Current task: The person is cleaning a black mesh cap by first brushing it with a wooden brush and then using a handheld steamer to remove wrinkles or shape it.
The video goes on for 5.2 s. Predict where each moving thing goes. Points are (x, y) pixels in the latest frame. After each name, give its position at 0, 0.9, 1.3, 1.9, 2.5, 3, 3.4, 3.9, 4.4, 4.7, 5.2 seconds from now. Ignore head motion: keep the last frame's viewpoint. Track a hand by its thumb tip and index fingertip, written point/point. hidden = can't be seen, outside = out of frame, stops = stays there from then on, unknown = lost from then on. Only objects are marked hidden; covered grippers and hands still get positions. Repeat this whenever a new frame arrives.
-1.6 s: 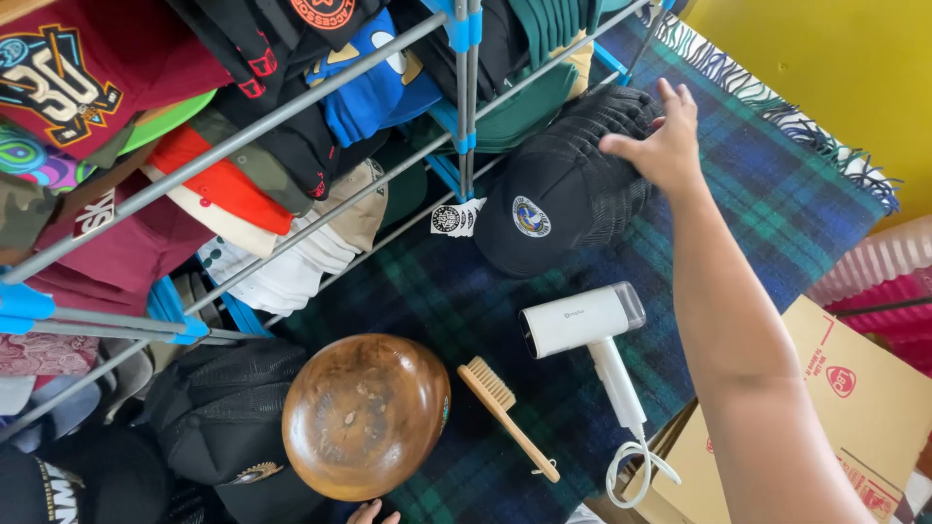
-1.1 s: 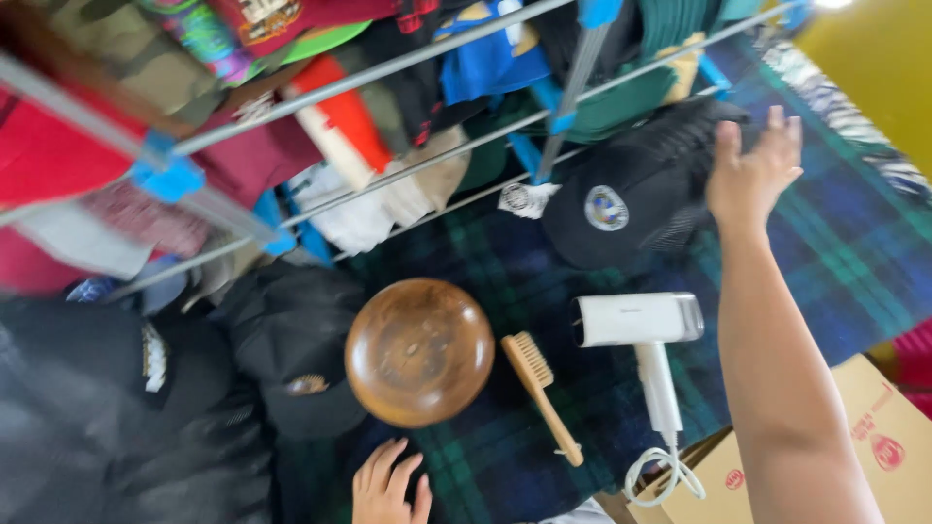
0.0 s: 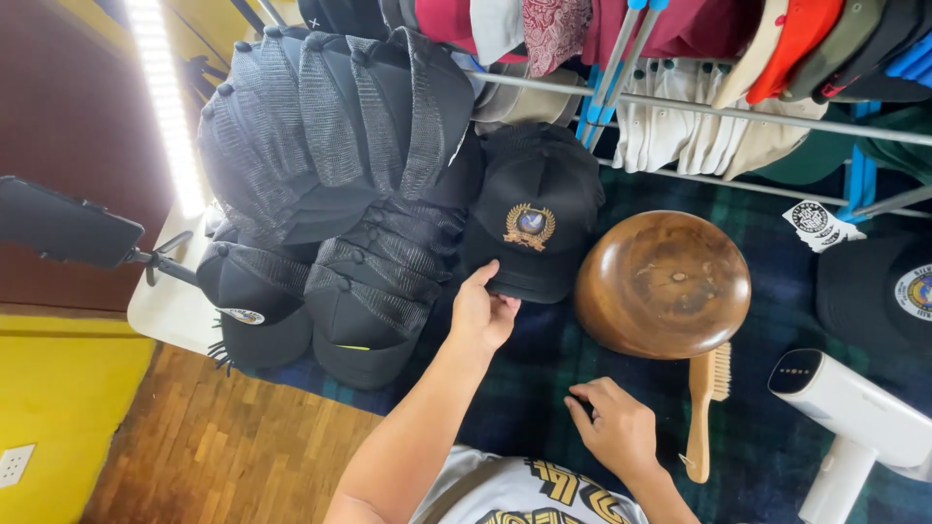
black mesh cap with gold laurel emblem: (533, 218) (487, 303) (493, 308) (495, 327) (473, 319) (492, 328) (472, 320) (473, 308) (487, 331) (463, 336) (466, 317)
wooden brush: (702, 408) (702, 408) (716, 399) (557, 421) (582, 407) (575, 423) (579, 428) (457, 414) (510, 370) (640, 324) (649, 416)
left hand: (499, 263)/(500, 261) (464, 381)/(471, 321) (451, 370)/(474, 323) (452, 395)/(475, 348) (427, 386)/(454, 341) (435, 390)/(462, 350) (408, 382)/(462, 334) (371, 372)/(469, 348) (440, 388)/(448, 354) (385, 370)/(431, 334) (381, 362)/(424, 325)
right hand: (568, 399)/(572, 391) (607, 420)/(644, 374) (703, 424)/(724, 400) (538, 438)/(577, 425) (571, 423)/(605, 422) (565, 441)/(598, 440) (599, 457)/(604, 436) (486, 441)/(465, 414) (545, 390)/(519, 370) (646, 363)/(657, 329) (663, 435)/(667, 421)

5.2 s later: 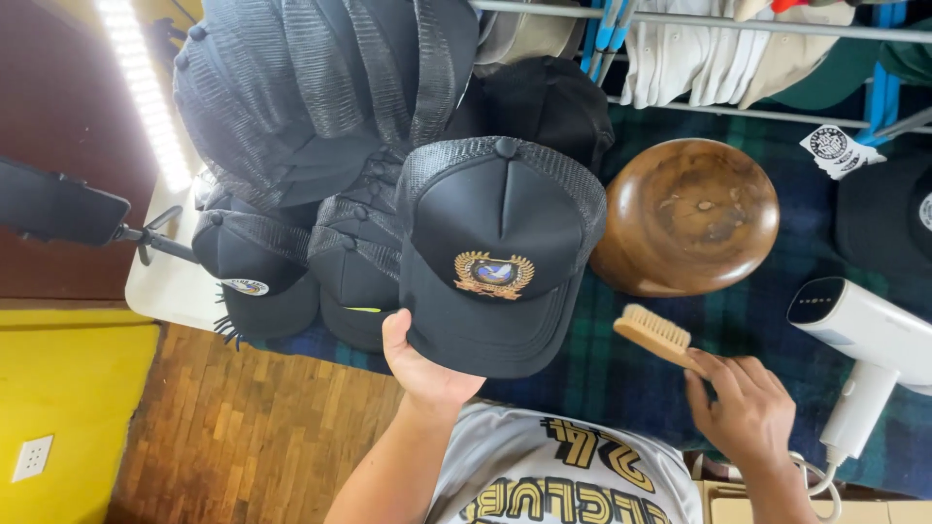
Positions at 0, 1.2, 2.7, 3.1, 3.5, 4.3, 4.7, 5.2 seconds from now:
black mesh cap with gold laurel emblem: (495, 250) (706, 271) (559, 267) stops
wooden brush: (677, 349) hidden (712, 351) stops
left hand: (404, 309)/(447, 268) (606, 248)/(590, 246) (567, 305)/(554, 309) (561, 303)/(558, 296) (565, 304)/(561, 302) (580, 316)/(555, 323) (579, 322)/(557, 330) (571, 321)/(550, 328)
right hand: (693, 367)/(696, 352) (754, 352)/(764, 302) (632, 285)/(616, 285) (633, 287)/(616, 281) (633, 288)/(616, 277) (587, 300)/(582, 294) (580, 299)/(578, 296) (570, 303)/(572, 297)

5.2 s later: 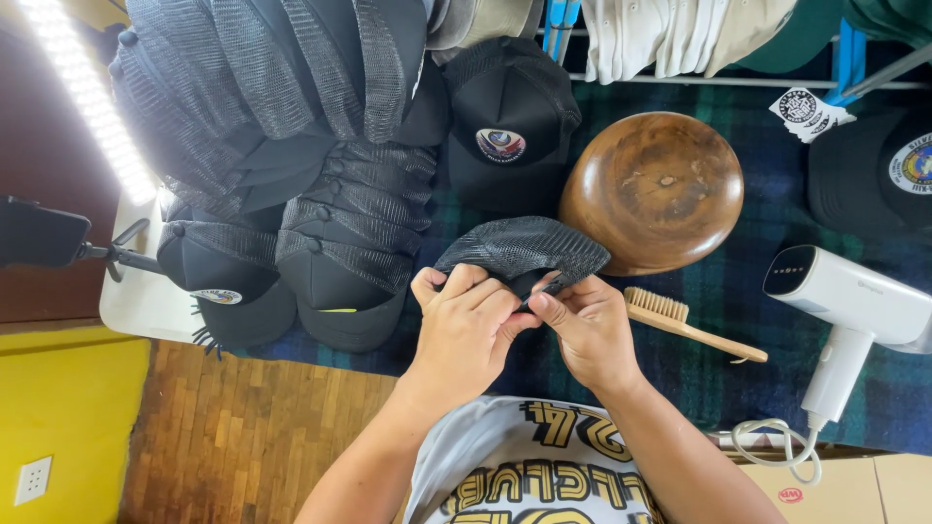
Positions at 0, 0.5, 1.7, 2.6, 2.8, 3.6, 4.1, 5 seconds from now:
black mesh cap with gold laurel emblem: (518, 258) (534, 276) (670, 210) (666, 214) (663, 215) (654, 218) (651, 215) (646, 213)
left hand: (532, 313)/(513, 321) (509, 379)/(486, 354) (614, 251)/(593, 120) (590, 202)/(598, 99) (582, 211)/(597, 113) (603, 105)/(647, 102) (567, 150)/(591, 120) (584, 269)/(574, 255)
right hand: (535, 293)/(537, 287) (577, 370)/(619, 333) (638, 343)/(668, 278) (752, 229)/(737, 121) (736, 237)/(730, 126) (741, 234)/(714, 159) (766, 317)/(767, 316) (819, 345)/(823, 342)

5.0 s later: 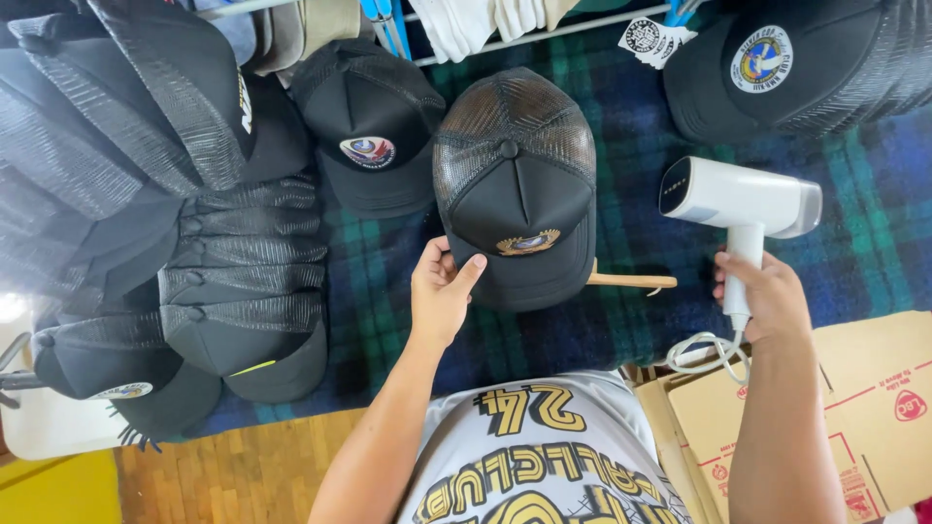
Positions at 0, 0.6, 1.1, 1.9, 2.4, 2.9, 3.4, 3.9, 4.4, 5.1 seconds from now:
white handheld steamer: (741, 208) (747, 258) (710, 263) (676, 269) (591, 326) (447, 321) (557, 337) (673, 271) (553, 344) (628, 315)
left hand: (482, 258)/(471, 245) (473, 269)/(471, 255) (473, 297)/(472, 271) (467, 292)/(470, 273) (408, 295)/(465, 274) (403, 291)/(441, 268) (406, 292)/(451, 297) (410, 302)/(450, 269) (407, 297)/(458, 294) (404, 303)/(448, 271)
right hand: (717, 261)/(720, 257) (708, 323)/(694, 319) (671, 309)/(668, 331) (652, 320)/(657, 315) (600, 373)/(616, 329) (501, 370)/(509, 337) (572, 398)/(602, 346) (648, 318)/(662, 304) (562, 393)/(590, 352) (600, 358)/(616, 342)

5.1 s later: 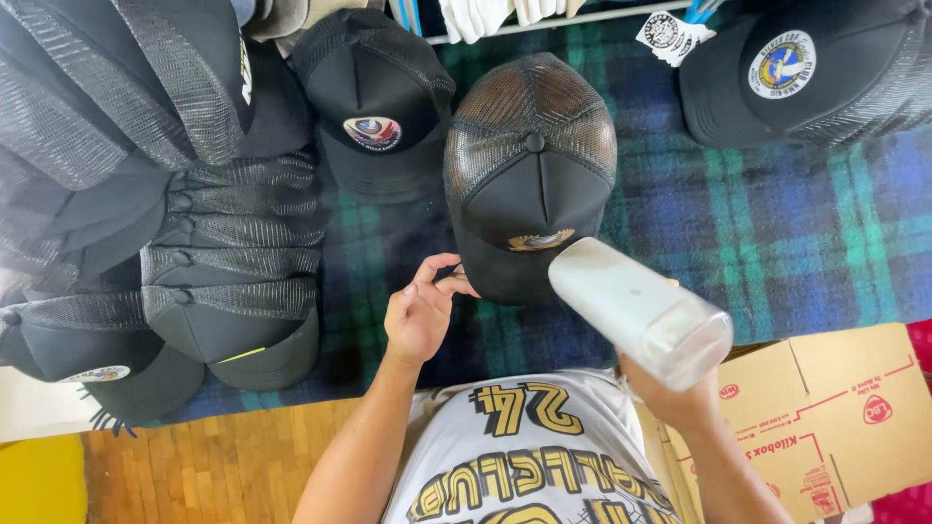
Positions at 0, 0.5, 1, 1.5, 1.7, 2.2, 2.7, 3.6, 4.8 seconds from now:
white handheld steamer: (641, 313) (695, 265) (655, 206) (428, 284) (416, 298) (505, 330) (666, 278) (552, 344) (759, 196)
left hand: (406, 289)/(452, 258) (409, 289)/(455, 259) (426, 287)/(462, 267) (401, 278)/(443, 259) (384, 273)/(431, 244) (372, 272)/(433, 236) (436, 286)/(461, 247) (417, 278)/(461, 259) (449, 283)/(479, 253)
right hand: (603, 354)/(620, 339) (644, 297)/(634, 327) (639, 282)/(658, 251) (463, 345)/(487, 297) (449, 352)/(470, 306) (552, 383)/(549, 339) (669, 327)/(660, 320) (587, 393)/(592, 338) (760, 231)/(765, 239)

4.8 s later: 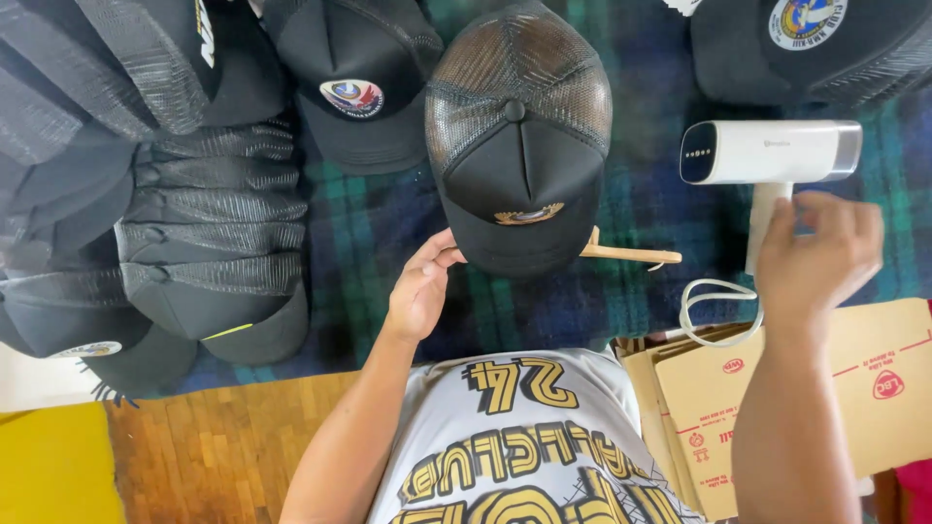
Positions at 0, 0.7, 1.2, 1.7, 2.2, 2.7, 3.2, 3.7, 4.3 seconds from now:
wooden brush: (606, 252) (630, 276) (558, 275) (496, 306) (524, 317) (647, 246) (610, 273) (656, 206) (667, 198)
left hand: (436, 261)/(467, 229) (414, 266)/(462, 237) (402, 270)/(461, 232) (402, 263)/(457, 229) (412, 267)/(465, 230) (472, 263)/(476, 227) (472, 260)/(476, 224) stops
right hand: (772, 204)/(777, 212) (647, 282)/(656, 261) (566, 294)/(570, 272) (507, 312)/(514, 295) (541, 316)/(537, 301) (657, 251)/(656, 251) (617, 271)/(623, 280) (660, 227)/(660, 222) (670, 226)/(669, 201)

